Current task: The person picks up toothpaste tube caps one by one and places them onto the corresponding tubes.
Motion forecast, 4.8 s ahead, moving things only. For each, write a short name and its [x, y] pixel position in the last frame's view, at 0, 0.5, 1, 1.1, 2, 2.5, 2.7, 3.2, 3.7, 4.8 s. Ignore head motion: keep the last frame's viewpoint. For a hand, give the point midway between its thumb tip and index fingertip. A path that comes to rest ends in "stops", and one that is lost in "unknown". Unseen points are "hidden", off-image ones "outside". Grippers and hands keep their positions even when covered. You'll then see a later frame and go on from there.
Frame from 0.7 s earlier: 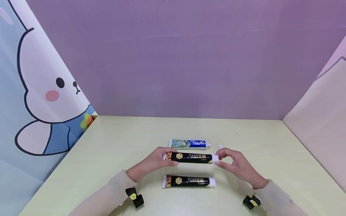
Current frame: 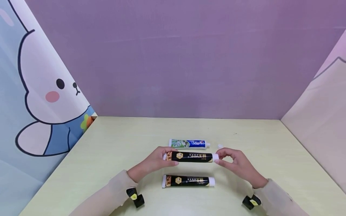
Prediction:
wide white toothpaste cap: [215, 157] [215, 158] [215, 158] [215, 158] [215, 158] [213, 158] [213, 158] [212, 161] [211, 162] [211, 163]
right hand: [215, 160] [215, 160] [215, 160] [215, 160] [214, 160] [217, 156] [218, 154] [220, 152] [221, 149] [221, 144]

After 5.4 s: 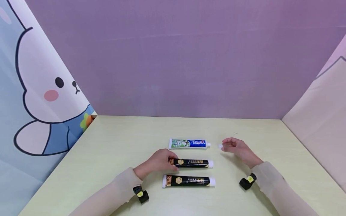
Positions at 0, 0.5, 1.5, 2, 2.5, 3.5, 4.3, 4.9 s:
left hand: [178, 166] [178, 166] [176, 167] [176, 166] [176, 165] [176, 153] [174, 144] [175, 145]

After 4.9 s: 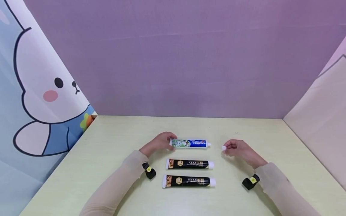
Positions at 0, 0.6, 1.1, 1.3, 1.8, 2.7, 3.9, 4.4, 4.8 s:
blue and green toothpaste tube: [189, 143] [189, 143] [189, 145] [190, 145] [188, 141] [184, 144] [185, 157] stops
small white toothpaste cap: [224, 148] [222, 149] [221, 151] [221, 151] [222, 152] [222, 153] [218, 155] [217, 159] [216, 160]
left hand: [175, 145] [177, 145] [176, 150] [177, 151] [177, 148] [171, 151] [172, 164] stops
right hand: [223, 151] [222, 152] [220, 154] [221, 154] [221, 155] [222, 155] [216, 157] [216, 161] [215, 162]

